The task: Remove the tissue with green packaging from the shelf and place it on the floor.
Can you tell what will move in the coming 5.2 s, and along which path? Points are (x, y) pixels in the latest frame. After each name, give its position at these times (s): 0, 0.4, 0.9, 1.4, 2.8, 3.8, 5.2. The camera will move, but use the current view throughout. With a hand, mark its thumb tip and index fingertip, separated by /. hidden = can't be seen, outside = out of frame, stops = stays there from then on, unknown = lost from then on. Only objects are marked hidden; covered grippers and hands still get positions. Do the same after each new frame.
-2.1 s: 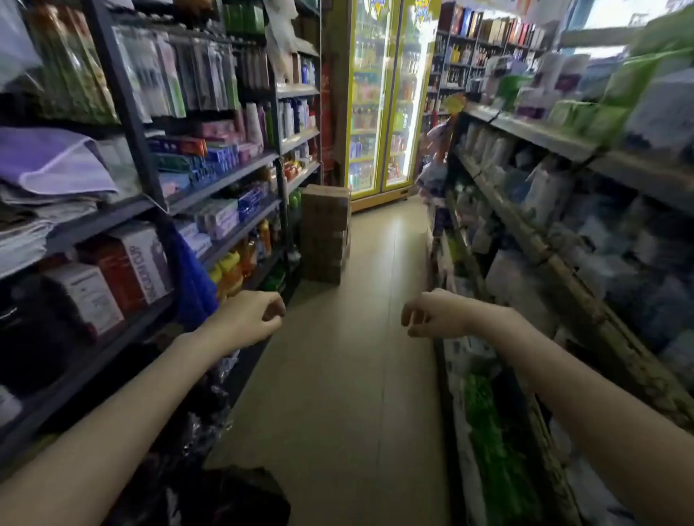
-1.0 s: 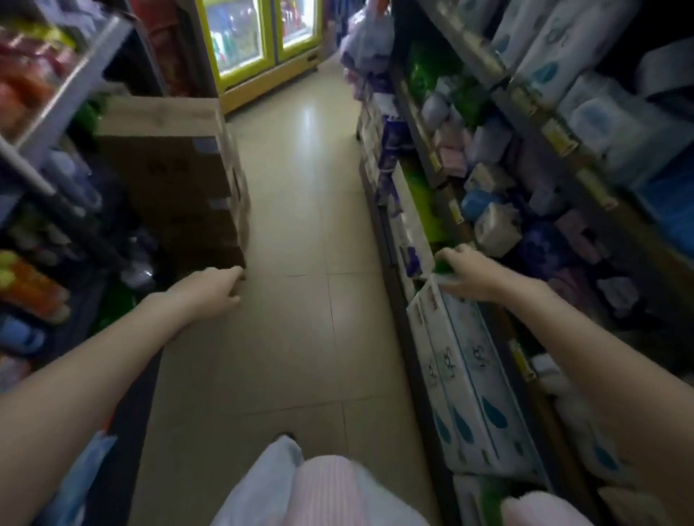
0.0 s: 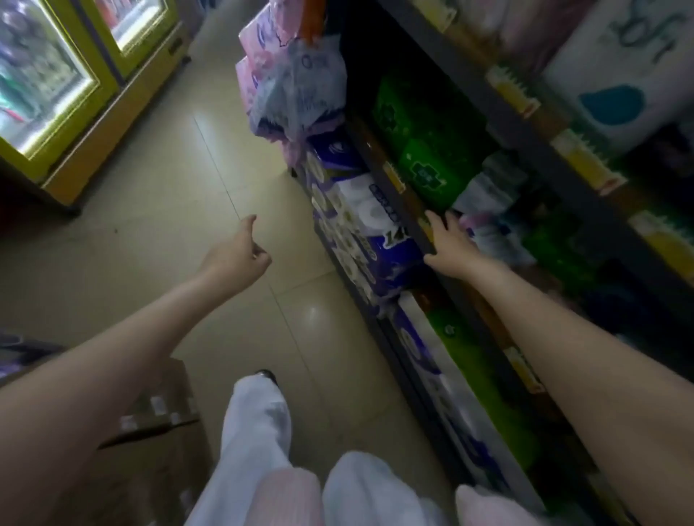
green tissue pack with apple print: (395, 111) (395, 111) (395, 111) (395, 109) (331, 168) (296, 287) (320, 277)
green tissue pack with sparkle print: (439, 168) (439, 168) (439, 168) (439, 168) (419, 129) (315, 332) (337, 318)
left hand: (264, 251)/(253, 208) (287, 133)/(302, 109) (307, 106)/(329, 90) (296, 96)/(322, 98) (309, 154)/(350, 141) (284, 276)/(305, 275) (316, 263)/(325, 268)
right hand: (426, 254)/(431, 207) (368, 160)/(393, 122) (380, 129)/(412, 100) (385, 135)/(411, 100) (406, 121)/(434, 120) (304, 328)/(327, 321) (339, 288)/(347, 279)

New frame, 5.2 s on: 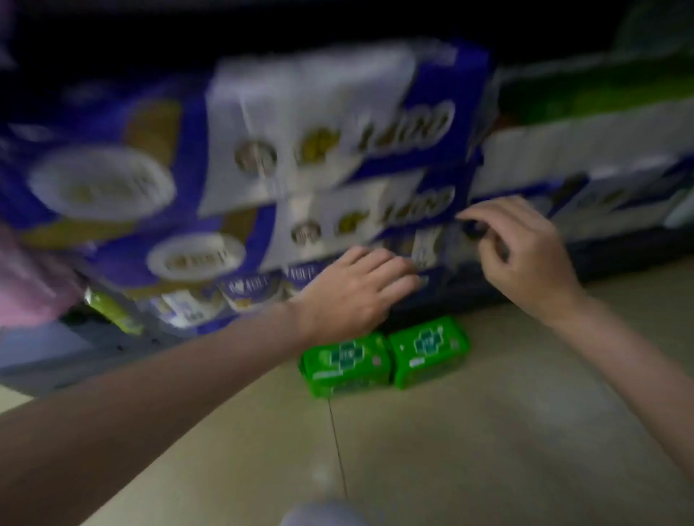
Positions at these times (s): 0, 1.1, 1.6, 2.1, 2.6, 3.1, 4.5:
white and pink cotton pack: hidden outside outside outside (591, 236) (500, 311) (490, 308)
white and pink cotton pack: hidden outside outside outside outside (554, 306) (526, 322)
left hand: (386, 298)/(408, 274) outside outside outside (591, 223)/(546, 189) (495, 319)/(475, 291) (415, 359)/(426, 326)
right hand: (491, 231)/(463, 214) outside outside outside outside (568, 300)/(553, 274) (505, 309)/(491, 278)

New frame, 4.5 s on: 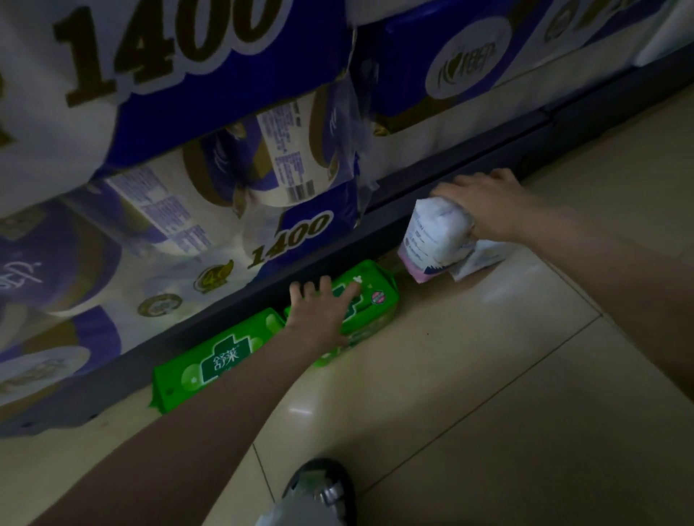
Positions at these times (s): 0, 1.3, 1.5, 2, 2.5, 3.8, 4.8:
green tissue pack with sparkle print: (356, 306) hidden hidden hidden hidden hidden (325, 313)
green tissue pack with sparkle print: hidden hidden hidden hidden hidden (313, 382) (358, 405)
white and pink cotton pack: (436, 239) hidden hidden hidden hidden (402, 258) (402, 258)
white and pink cotton pack: hidden hidden hidden hidden hidden (452, 321) (426, 299)

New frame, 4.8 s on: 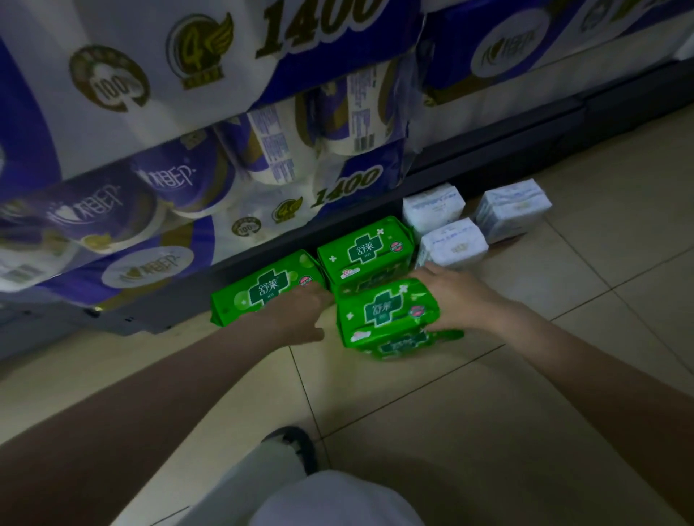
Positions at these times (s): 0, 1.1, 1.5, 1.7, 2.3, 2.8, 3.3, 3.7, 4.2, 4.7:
green tissue pack with sparkle print: (390, 317) hidden hidden hidden hidden hidden hidden hidden hidden (389, 296)
white and pink cotton pack: hidden outside outside outside outside outside outside hidden hidden (500, 166)
white and blue cotton pack: outside outside outside outside outside hidden hidden hidden hidden (632, 236)

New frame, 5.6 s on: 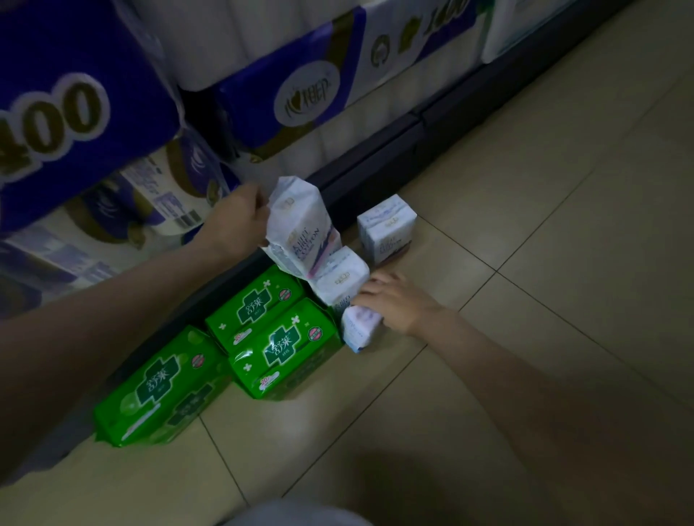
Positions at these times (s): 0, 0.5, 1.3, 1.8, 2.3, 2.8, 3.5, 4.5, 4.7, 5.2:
white and pink cotton pack: (386, 229) (386, 229) (386, 229) (350, 213) stops
white and pink cotton pack: (299, 228) (372, 222) (394, 257) (374, 243) hidden hidden hidden hidden hidden (378, 242)
white and blue cotton pack: (361, 325) (364, 312) stops
left hand: (266, 204)/(264, 208) (361, 188)/(364, 177) (322, 297)/(333, 264) (313, 273)/(325, 245) unknown
right hand: (383, 306)/(349, 293) (374, 239)/(358, 166) (408, 250)/(388, 230) (387, 232)/(366, 200) unknown

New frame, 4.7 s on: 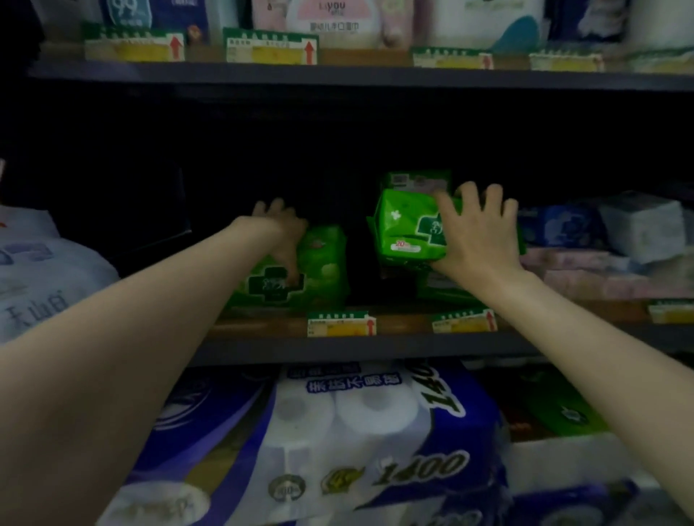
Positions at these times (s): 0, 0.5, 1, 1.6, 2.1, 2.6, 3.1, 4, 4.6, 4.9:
green tissue pack with apple print: (284, 273) (538, 428) outside outside outside outside outside outside hidden hidden
green tissue pack with sparkle print: (436, 228) (688, 312) outside outside outside outside outside outside hidden hidden
green tissue pack with white back label: (442, 287) (442, 287) (442, 287) (442, 287) (442, 287) (442, 287) (442, 287) (442, 287) (442, 287) (465, 269)
left hand: (295, 283)/(302, 218) (605, 419)/(528, 320) outside outside outside outside outside outside (629, 447)/(646, 411) (506, 261)/(508, 220)
right hand: (433, 257)/(443, 188) (641, 349)/outside outside outside outside outside outside outside (669, 462)/(648, 406) (570, 299)/(558, 257)

